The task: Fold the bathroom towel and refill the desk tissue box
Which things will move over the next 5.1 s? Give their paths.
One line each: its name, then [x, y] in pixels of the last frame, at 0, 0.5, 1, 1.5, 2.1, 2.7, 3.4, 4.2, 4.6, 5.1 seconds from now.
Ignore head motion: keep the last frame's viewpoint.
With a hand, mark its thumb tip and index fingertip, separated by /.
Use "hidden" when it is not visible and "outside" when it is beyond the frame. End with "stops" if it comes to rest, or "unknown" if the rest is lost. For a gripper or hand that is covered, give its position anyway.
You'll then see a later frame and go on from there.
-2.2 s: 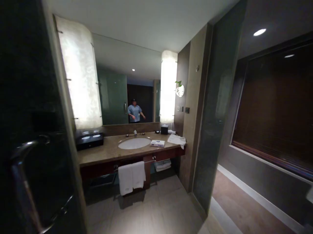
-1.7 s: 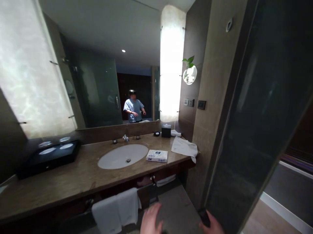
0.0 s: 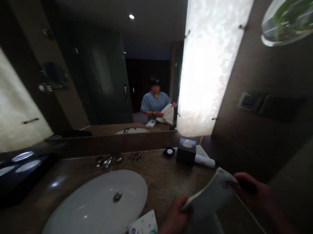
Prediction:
white hand towel: [213, 203] [204, 205] [190, 209] [184, 199] [192, 205] [195, 196] [195, 191] [193, 176] [196, 171] [201, 167]
slim black comb-like object: [247, 186] [231, 166] [239, 206] [248, 215] [248, 215] [248, 215] [248, 215] [248, 215] [248, 215] hidden
left hand: [194, 207]/[193, 210] [173, 172]/[173, 174] [162, 179]/[162, 173] unknown
right hand: [229, 183]/[232, 182] [229, 170]/[230, 170] [240, 213]/[237, 201] [192, 194]/[190, 188] [203, 204]/[200, 195] [210, 215]/[211, 208] [206, 200]/[202, 202] [193, 171]/[192, 172] [195, 171]/[193, 168] [206, 169]/[198, 163]

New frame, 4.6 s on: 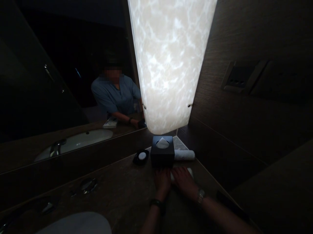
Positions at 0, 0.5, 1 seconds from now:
white hand towel: [176, 174] [181, 166] [178, 163]
left hand: [168, 171]/[170, 171] [154, 145]/[149, 143] [135, 156]/[132, 154]
right hand: [175, 175]/[173, 170] [186, 167]/[177, 161] [178, 150]/[177, 144]

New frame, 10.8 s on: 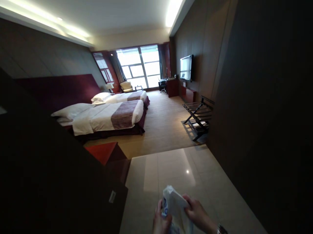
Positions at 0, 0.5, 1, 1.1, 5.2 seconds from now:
soft plastic tissue pack: [174, 209] [161, 138] [157, 115] [156, 114] [160, 80]

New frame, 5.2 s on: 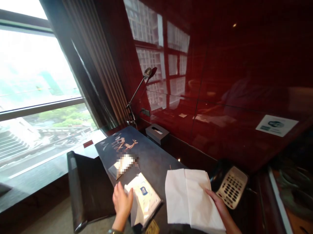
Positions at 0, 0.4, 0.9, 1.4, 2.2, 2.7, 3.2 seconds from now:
soft plastic tissue pack: [144, 198] [139, 176] hidden hidden hidden hidden hidden
grey tissue box lid: [157, 133] [157, 133] [157, 133] [157, 126] [164, 134] [173, 139] [173, 139]
stack of white tissues: [191, 198] [185, 174] [156, 151] [140, 137] [148, 133] [136, 140] hidden
left hand: [136, 187]/[131, 182] [172, 170]/[175, 172] unknown

